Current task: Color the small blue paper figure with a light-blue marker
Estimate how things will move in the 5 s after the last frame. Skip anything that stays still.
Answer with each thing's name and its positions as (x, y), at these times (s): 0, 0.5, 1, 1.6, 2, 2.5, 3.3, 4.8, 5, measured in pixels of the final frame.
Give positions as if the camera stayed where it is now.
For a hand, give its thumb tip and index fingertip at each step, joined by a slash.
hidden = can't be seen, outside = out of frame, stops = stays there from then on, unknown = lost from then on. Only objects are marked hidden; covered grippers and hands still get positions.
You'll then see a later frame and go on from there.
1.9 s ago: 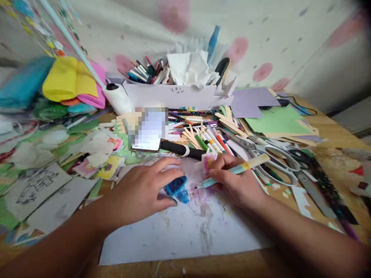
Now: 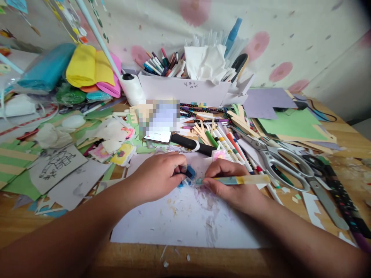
light-blue and yellow marker: (231, 181) (229, 181) (226, 181) (225, 186) (225, 185) (226, 184) (228, 182) (229, 182) (228, 185)
right hand: (202, 181)/(210, 185) (201, 181)/(209, 185) (200, 181)/(208, 183) (197, 185)/(204, 189) (196, 187)/(203, 190) (198, 186)/(206, 187) (201, 181)/(209, 186) (200, 180)/(207, 185) (199, 184)/(207, 189)

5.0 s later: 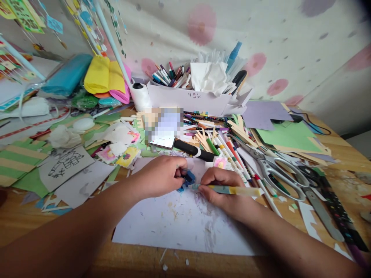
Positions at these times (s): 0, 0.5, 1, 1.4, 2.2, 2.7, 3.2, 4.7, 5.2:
light-blue and yellow marker: (228, 190) (229, 187) (230, 189) (226, 190) (245, 179) (268, 175) (278, 170) (278, 177) (269, 177)
small blue scalloped paper figure: (187, 180) (187, 180) (186, 180) (185, 180) (183, 184) (186, 182) (191, 191) (243, 167) (239, 185)
left hand: (178, 178)/(182, 178) (180, 178)/(182, 178) (179, 177)/(180, 175) (179, 175)/(179, 176) (180, 170)/(178, 171) (190, 188)/(194, 186) (192, 193)/(206, 197) (247, 148)/(236, 135) (237, 169)/(232, 163)
right hand: (201, 188)/(208, 193) (202, 185)/(210, 191) (203, 186)/(210, 192) (198, 190)/(205, 193) (218, 175)/(226, 182) (242, 164)/(247, 174) (255, 160)/(261, 171) (263, 179)/(246, 160) (264, 177)/(228, 173)

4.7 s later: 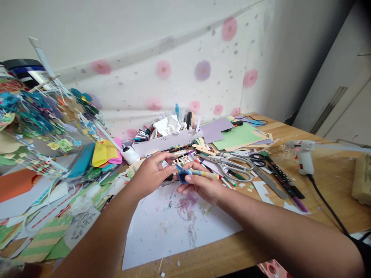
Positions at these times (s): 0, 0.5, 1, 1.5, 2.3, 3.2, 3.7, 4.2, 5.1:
light-blue and yellow marker: (200, 173) (196, 175) (194, 180) (198, 175) (200, 181) (195, 198) (205, 172) (192, 181) (185, 194)
small blue scalloped paper figure: (182, 175) (181, 186) (172, 192) (176, 184) (177, 184) (176, 182) (166, 180) (168, 190) (164, 194)
left hand: (176, 165)/(176, 159) (173, 178)/(174, 176) (167, 180)/(165, 175) (161, 182)/(163, 169) (176, 197)/(174, 170) (176, 192)/(179, 174) (166, 190)/(169, 169) (169, 200)/(168, 177) (163, 210)/(170, 181)
right hand: (185, 177)/(186, 171) (185, 176)/(181, 182) (178, 189)/(181, 183) (182, 181)/(185, 176) (181, 181)/(186, 175) (178, 195)/(178, 188) (196, 171)/(187, 165) (187, 181)/(182, 179) (180, 200)/(172, 193)

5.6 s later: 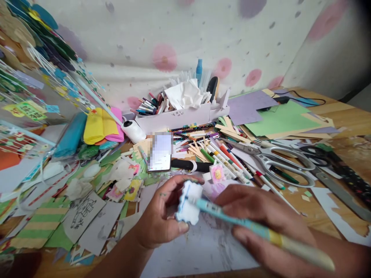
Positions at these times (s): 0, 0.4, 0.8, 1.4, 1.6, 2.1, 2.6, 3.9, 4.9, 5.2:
light-blue and yellow marker: (252, 227) (256, 245) (256, 244) (254, 215) (255, 216) (260, 235) (255, 258) (255, 257) (256, 266) (256, 242)
small blue scalloped paper figure: (189, 203) (191, 206) (191, 209) (188, 209) (188, 210) (187, 212) (187, 206) (185, 203) (184, 203) (182, 201)
left hand: (188, 231)/(200, 183) (190, 232)/(201, 186) (192, 237)/(203, 188) (189, 238)/(201, 189) (190, 241)/(201, 190) (190, 237)/(201, 189) (189, 233)/(200, 187) (187, 233)/(197, 184) (186, 234)/(196, 183) (184, 229)/(193, 180)
right hand: (232, 232)/(222, 226) (233, 242)/(224, 235) (234, 240)/(222, 229) (239, 225)/(228, 221) (239, 228)/(227, 221) (237, 233)/(226, 225) (233, 251)/(220, 239) (232, 250)/(220, 237) (239, 263)/(223, 247) (234, 241)/(222, 236)

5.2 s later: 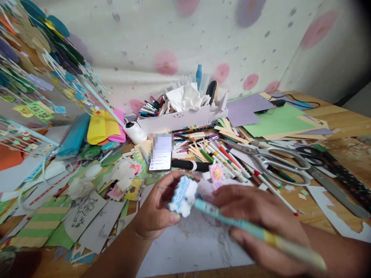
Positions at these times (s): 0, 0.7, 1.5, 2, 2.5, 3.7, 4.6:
light-blue and yellow marker: (250, 229) (251, 252) (253, 232) (252, 232) (252, 230) (251, 256) (253, 219)
left hand: (184, 222)/(193, 177) (181, 221)/(191, 178) (182, 221)/(189, 176) (180, 219)/(189, 175) (179, 221)/(187, 175) (191, 222)/(199, 182) (186, 226)/(197, 182)
right hand: (231, 230)/(220, 225) (231, 241)/(219, 232) (231, 231)/(218, 226) (230, 237)/(219, 229) (231, 244)/(219, 233) (231, 252)/(218, 241) (231, 221)/(221, 215)

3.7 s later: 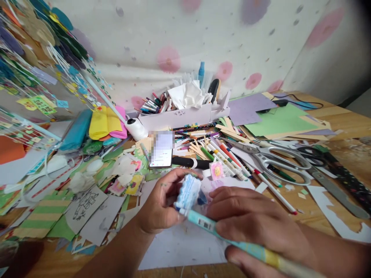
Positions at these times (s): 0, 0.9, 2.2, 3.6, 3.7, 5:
light-blue and yellow marker: (249, 248) (252, 213) (260, 212) (267, 207) (264, 208) (262, 221)
small blue scalloped paper figure: (188, 195) (185, 196) (186, 196) (183, 190) stops
left hand: (190, 216)/(199, 178) (186, 219)/(197, 177) (189, 221)/(200, 179) (182, 209)/(192, 172) (181, 209)/(189, 171) (180, 209)/(186, 169)
right hand: (230, 244)/(217, 233) (231, 215)/(220, 209) (241, 205)/(232, 211) (241, 199)/(243, 201) (236, 203)/(237, 202) (239, 224)/(234, 227)

